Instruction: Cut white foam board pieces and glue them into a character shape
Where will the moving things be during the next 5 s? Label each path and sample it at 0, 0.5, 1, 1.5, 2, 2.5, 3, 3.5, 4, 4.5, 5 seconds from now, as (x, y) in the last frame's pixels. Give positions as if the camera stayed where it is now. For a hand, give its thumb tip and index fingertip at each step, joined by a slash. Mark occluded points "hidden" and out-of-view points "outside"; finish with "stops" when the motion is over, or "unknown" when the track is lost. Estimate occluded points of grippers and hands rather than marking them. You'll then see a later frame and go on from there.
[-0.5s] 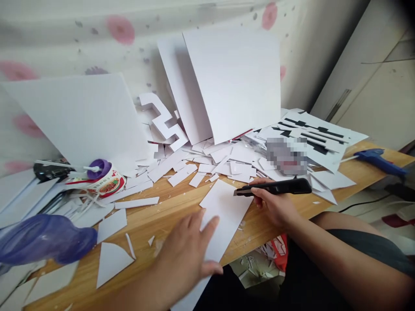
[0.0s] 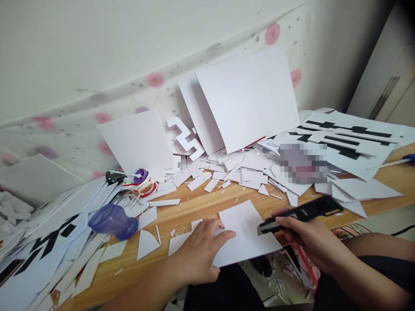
black utility knife: (301, 214) (331, 214) (260, 196) (255, 203) (251, 205) (248, 210) (257, 213) (264, 215) (268, 219) (276, 226) (269, 212)
notched white foam board piece: (227, 238) (216, 227) (211, 220) stops
left hand: (216, 274)/(235, 236) (189, 234)/(218, 226) (215, 221)/(222, 218) (212, 224)/(224, 217) (211, 223)/(224, 216) (227, 258)/(225, 220) (226, 267)/(225, 219) (223, 263)/(222, 218) (223, 265)/(224, 220) (224, 265)/(224, 222) (207, 254)/(222, 212)
right hand: (277, 216)/(274, 215) (295, 211)/(290, 204) (241, 201)/(238, 197) (237, 208)/(232, 201) (234, 207)/(229, 202) (232, 209)/(226, 204) (238, 212)/(231, 207) (244, 215)/(235, 208) (255, 219)/(240, 209) (258, 222)/(246, 216) (258, 198)/(246, 196)

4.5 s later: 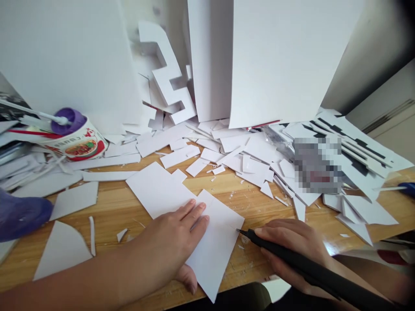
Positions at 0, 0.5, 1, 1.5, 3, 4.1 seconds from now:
black utility knife: (310, 270) (280, 229) (270, 219) stops
notched white foam board piece: (187, 220) (185, 220) (209, 219) (213, 209) (198, 203) (195, 200)
small rectangular white foam offcut: hidden hidden hidden (281, 214) (254, 196) hidden
left hand: (198, 294)/(205, 220) (173, 275)/(205, 209) (195, 256)/(222, 201) (205, 234)/(237, 210) (195, 220)/(226, 202) (198, 221)/(223, 195)
right hand: (268, 246)/(256, 237) (265, 203)/(246, 196) (257, 210)/(239, 190) (282, 220)/(269, 222) (245, 193)/(244, 196) (321, 145)/(313, 137)

